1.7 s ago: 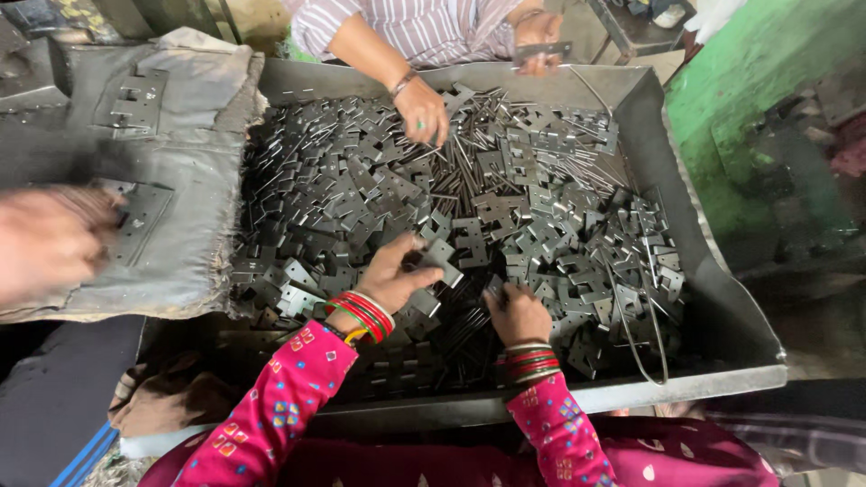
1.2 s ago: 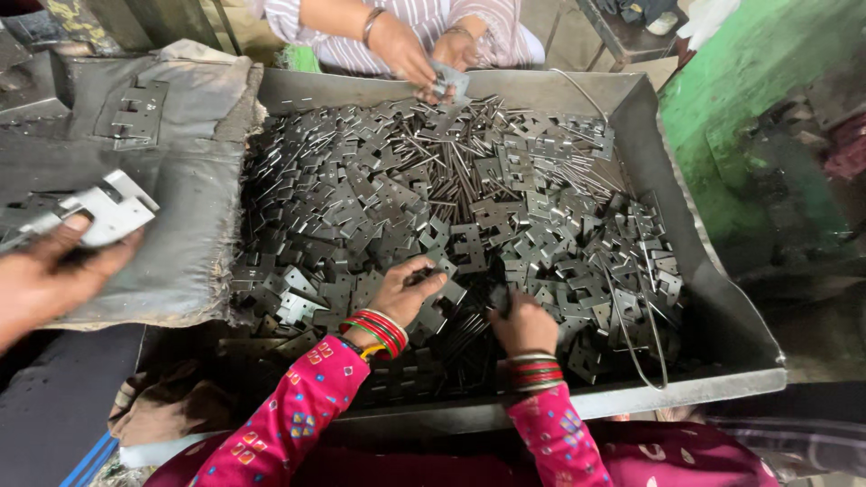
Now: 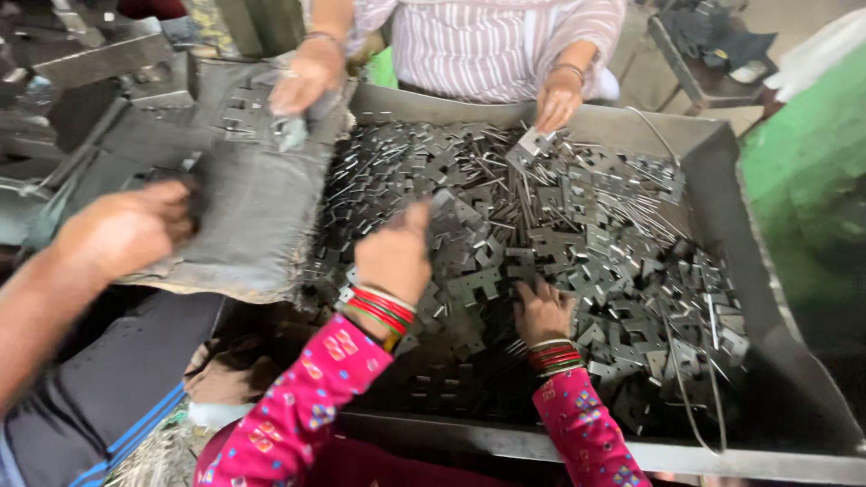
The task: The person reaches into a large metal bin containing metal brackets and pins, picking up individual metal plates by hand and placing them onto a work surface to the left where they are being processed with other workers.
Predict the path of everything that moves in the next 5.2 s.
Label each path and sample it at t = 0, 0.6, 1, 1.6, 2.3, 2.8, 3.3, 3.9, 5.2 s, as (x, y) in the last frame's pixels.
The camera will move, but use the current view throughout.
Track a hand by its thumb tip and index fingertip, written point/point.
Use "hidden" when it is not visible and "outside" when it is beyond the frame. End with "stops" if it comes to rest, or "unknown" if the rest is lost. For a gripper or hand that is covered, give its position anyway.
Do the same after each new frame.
steel hinge plate: (441, 216) (311, 160) (240, 201) (240, 201) (240, 201) (240, 201) (240, 201) hidden hidden
steel hinge plate: hidden (546, 292) (616, 337) (488, 281) (514, 275) (504, 274) (238, 180) (242, 205) (242, 205)
steel hinge plate: hidden hidden hidden hidden (578, 349) (556, 317) (563, 299) (616, 332) (525, 272)
left hand: (408, 244)/(415, 213) (341, 206)/(324, 187) (468, 299)/(468, 283) (473, 293)/(475, 274) (499, 272)/(505, 266) (483, 285)/(486, 261) (239, 195)/(227, 177) (459, 305)/(455, 290) (505, 277)/(499, 271)
right hand: (518, 302)/(522, 283) (538, 288)/(543, 283) (651, 312)/(630, 315) (526, 326)/(534, 307) (584, 328)/(572, 319) (538, 315)/(551, 310) (552, 307)/(570, 302) (651, 324)/(639, 321) (613, 310)/(610, 312)

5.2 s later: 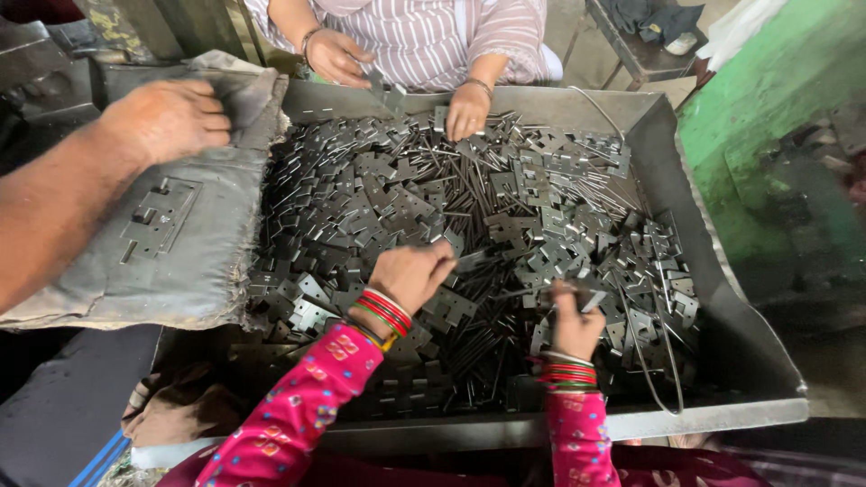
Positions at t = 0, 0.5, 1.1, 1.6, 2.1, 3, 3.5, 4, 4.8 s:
steel hinge plate: (463, 257) (463, 253) (402, 228) (108, 214) (118, 231) (118, 231) (118, 231) hidden hidden
steel hinge plate: (579, 298) (519, 330) (532, 278) (526, 270) (560, 285) (435, 288) (424, 245) (450, 285) (153, 202)
steel hinge plate: hidden hidden hidden hidden hidden (477, 277) (533, 334) (509, 291) (547, 279)
left hand: (452, 264)/(446, 258) (458, 259)/(461, 249) (390, 246)/(389, 222) (116, 193)/(79, 180) (441, 314)/(445, 296) (446, 271)/(433, 259) (405, 262)/(414, 231) (439, 305)/(441, 273) (146, 205)/(126, 192)
right hand: (562, 284)/(560, 287) (529, 308)/(512, 297) (512, 285)/(530, 278) (514, 280)/(531, 279) (607, 285)/(595, 285) (481, 283)/(487, 270) (542, 298)/(529, 294) (491, 286)/(500, 281) (535, 275)/(537, 273)

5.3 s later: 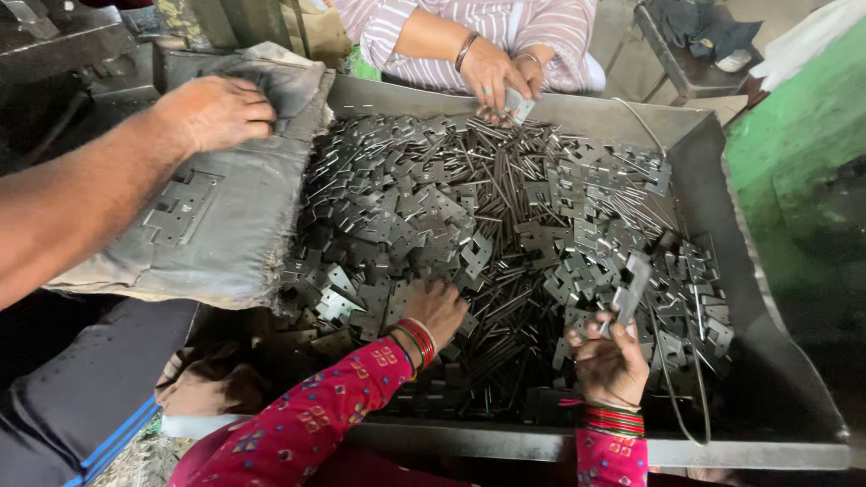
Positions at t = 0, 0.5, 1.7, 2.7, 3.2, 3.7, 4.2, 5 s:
steel hinge plate: (629, 288) (458, 251) (492, 273) (177, 209) stops
steel hinge plate: hidden (511, 297) (533, 313) (585, 338) (580, 331) (428, 246) (450, 228) (472, 278)
steel hinge plate: hidden hidden hidden hidden hidden (463, 281) (548, 337) (622, 324)
left hand: (453, 316)/(455, 307) (464, 272)/(464, 261) (474, 294)/(477, 261) (427, 281)/(420, 264) (420, 299)/(416, 273) (432, 236)/(414, 229) (439, 239)/(430, 204) (456, 286)/(462, 266)
right hand: (623, 324)/(619, 307) (498, 301)/(507, 292) (524, 306)/(518, 299) (568, 332)/(572, 321) (593, 308)/(573, 307) (460, 293)/(473, 280) (560, 311)/(544, 307) (606, 343)/(609, 319)

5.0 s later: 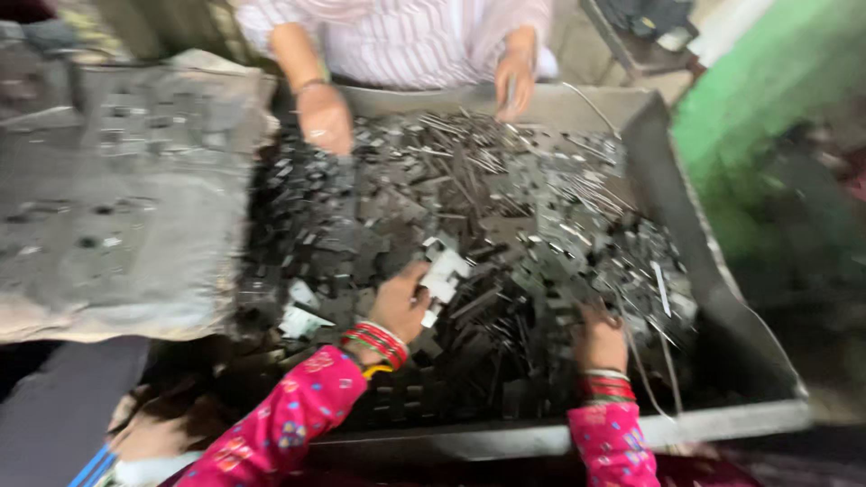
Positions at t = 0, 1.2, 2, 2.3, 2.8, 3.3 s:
steel hinge plate: (441, 277) (180, 207) (180, 207) (180, 207) (180, 207) hidden
steel hinge plate: (593, 308) (579, 316) (451, 307) (445, 262) (408, 265) (460, 296)
steel hinge plate: hidden hidden hidden hidden (541, 331) (506, 337)
left hand: (426, 288)/(430, 266) (359, 257)/(355, 248) (449, 291)/(438, 282) (417, 234)/(420, 244) (397, 228)/(408, 238) (444, 308)/(447, 281)
right hand: (580, 328)/(581, 305) (616, 313)/(604, 305) (470, 307)/(479, 293) (455, 303)/(463, 291) (539, 309)/(525, 305) (498, 339)/(498, 320)

